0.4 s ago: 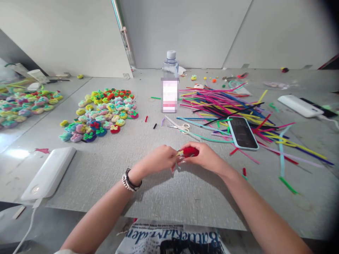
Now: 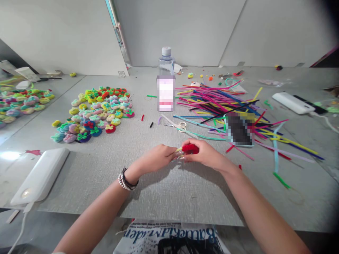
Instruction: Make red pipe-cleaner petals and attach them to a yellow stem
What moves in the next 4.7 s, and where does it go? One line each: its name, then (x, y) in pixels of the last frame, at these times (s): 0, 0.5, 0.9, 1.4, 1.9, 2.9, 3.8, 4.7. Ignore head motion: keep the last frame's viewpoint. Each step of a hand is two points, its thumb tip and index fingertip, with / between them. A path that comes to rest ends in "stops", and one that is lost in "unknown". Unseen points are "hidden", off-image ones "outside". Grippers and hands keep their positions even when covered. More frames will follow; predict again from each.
yellow pipe-cleaner stem: (179, 150) (177, 150) (178, 154) (178, 153) (177, 154) (174, 144) (181, 148) (171, 179)
left hand: (177, 156)/(173, 163) (175, 154)/(173, 163) (176, 159)/(174, 164) (176, 159)/(173, 165) (182, 156)/(173, 167) (177, 146)/(173, 145) (181, 151)/(178, 148) (181, 144)/(178, 155)
right hand: (182, 159)/(182, 151) (179, 157)/(178, 150) (180, 158)/(181, 154) (180, 162)/(182, 156) (184, 162)/(178, 152) (188, 147)/(187, 146) (196, 152)/(192, 150) (183, 148)/(181, 146)

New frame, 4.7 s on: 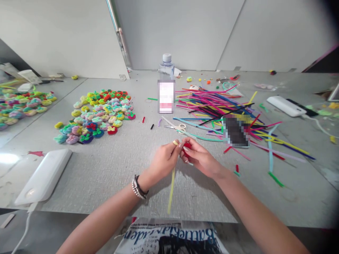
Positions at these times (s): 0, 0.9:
yellow pipe-cleaner stem: (173, 178) (166, 178)

